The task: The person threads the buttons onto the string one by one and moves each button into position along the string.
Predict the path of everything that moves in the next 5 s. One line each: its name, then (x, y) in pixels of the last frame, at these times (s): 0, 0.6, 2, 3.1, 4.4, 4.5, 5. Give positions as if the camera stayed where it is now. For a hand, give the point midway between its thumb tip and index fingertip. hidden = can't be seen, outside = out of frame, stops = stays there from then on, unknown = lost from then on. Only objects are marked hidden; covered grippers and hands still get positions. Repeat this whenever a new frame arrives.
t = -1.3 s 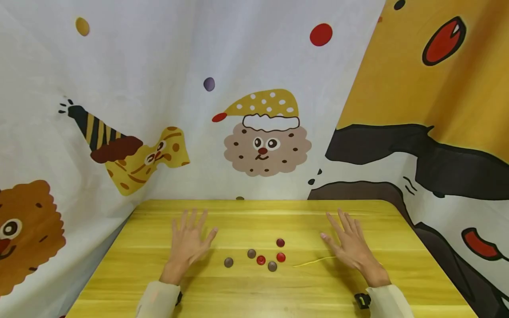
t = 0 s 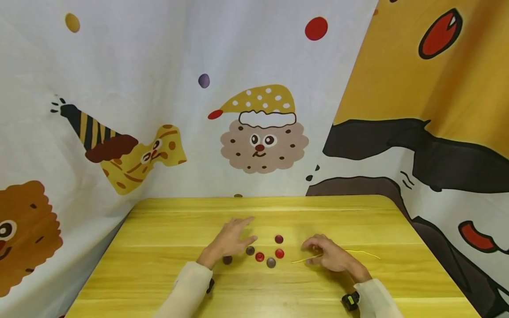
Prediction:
yellow string: (317, 256) (317, 256) (309, 254) (307, 254) (304, 250) (303, 251) (299, 247)
dark red button: (279, 239) (279, 239) (279, 239) (280, 240) (264, 227) (263, 226) (258, 226)
left hand: (257, 229) (275, 237) (278, 241) (278, 242) (263, 230) (261, 229) (256, 229)
right hand: (306, 257) (303, 262) (305, 263) (304, 263) (295, 249) (294, 247) (294, 238)

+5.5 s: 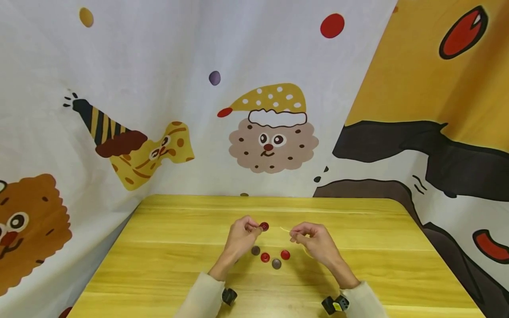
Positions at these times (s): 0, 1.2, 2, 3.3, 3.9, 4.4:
yellow string: (306, 245) (287, 242) (286, 242) (281, 237) stops
dark red button: (264, 226) (268, 227) (270, 229) (271, 230) stops
left hand: (262, 231) (267, 233) (269, 233) (269, 235) stops
right hand: (294, 236) (281, 238) (280, 238) (277, 237) stops

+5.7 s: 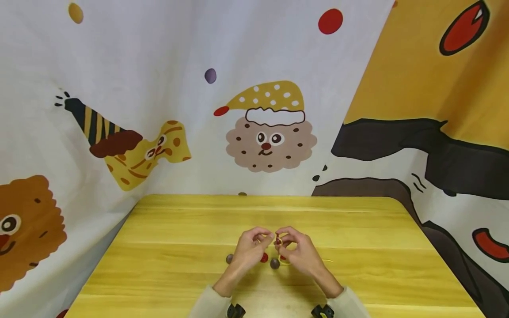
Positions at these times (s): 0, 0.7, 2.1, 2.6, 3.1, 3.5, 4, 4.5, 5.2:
yellow string: (285, 262) (284, 262) (296, 255) (302, 250) (304, 252) (303, 251) (295, 255) (290, 254) (288, 251)
dark red button: (278, 238) (277, 240) (299, 248) (309, 253) (310, 254) (307, 255) (301, 256) stops
left hand: (276, 236) (275, 239) (268, 239) (266, 239) (267, 241) (270, 241) (275, 242) (278, 241) (279, 240)
right hand: (277, 242) (278, 244) (298, 252) (308, 257) (310, 258) (311, 256) (300, 254) (288, 240) (284, 243)

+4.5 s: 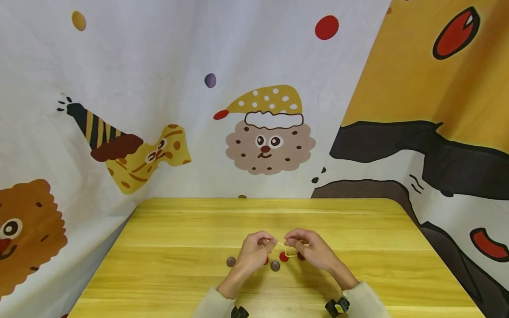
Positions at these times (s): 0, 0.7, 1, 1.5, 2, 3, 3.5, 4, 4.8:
bright red button: (284, 257) (284, 257) (284, 257) (284, 257) (284, 257) (284, 257) (285, 257) (285, 257) (278, 246)
left hand: (278, 242) (279, 242) (280, 242) (281, 240) (280, 240) (285, 254) (285, 257) (284, 260) (278, 250)

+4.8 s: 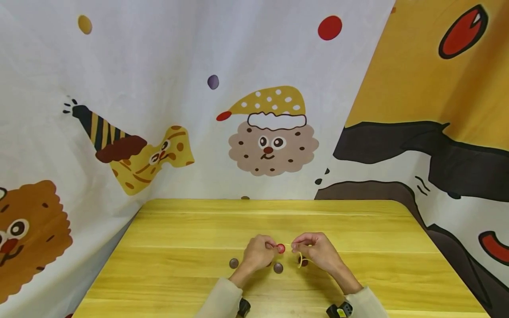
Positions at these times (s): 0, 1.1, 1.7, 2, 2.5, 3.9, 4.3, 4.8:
yellow string: (301, 260) (297, 260) (295, 260) (295, 260) (293, 261) (285, 256) (283, 255) (282, 253)
right hand: (294, 247) (286, 248) (285, 249) (284, 250) (283, 250) (276, 251) stops

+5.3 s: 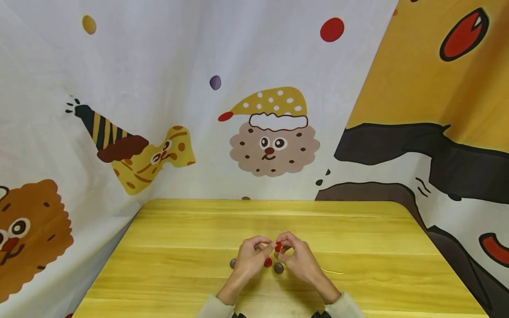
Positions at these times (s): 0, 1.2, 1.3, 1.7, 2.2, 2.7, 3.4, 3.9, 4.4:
yellow string: (281, 255) (281, 253) (282, 249) (285, 243) (289, 244) (291, 247) (282, 252) (280, 252) (279, 255)
bright red button: (278, 247) (282, 245) (285, 244) (291, 245) (298, 248) (300, 251) (291, 256) stops
left hand: (276, 246) (275, 242) (275, 240) (270, 237) (265, 235) (263, 236) (264, 237) (267, 240) (270, 242)
right hand: (278, 251) (281, 249) (283, 248) (290, 249) (297, 251) (298, 255) (296, 256) (293, 250) (282, 246)

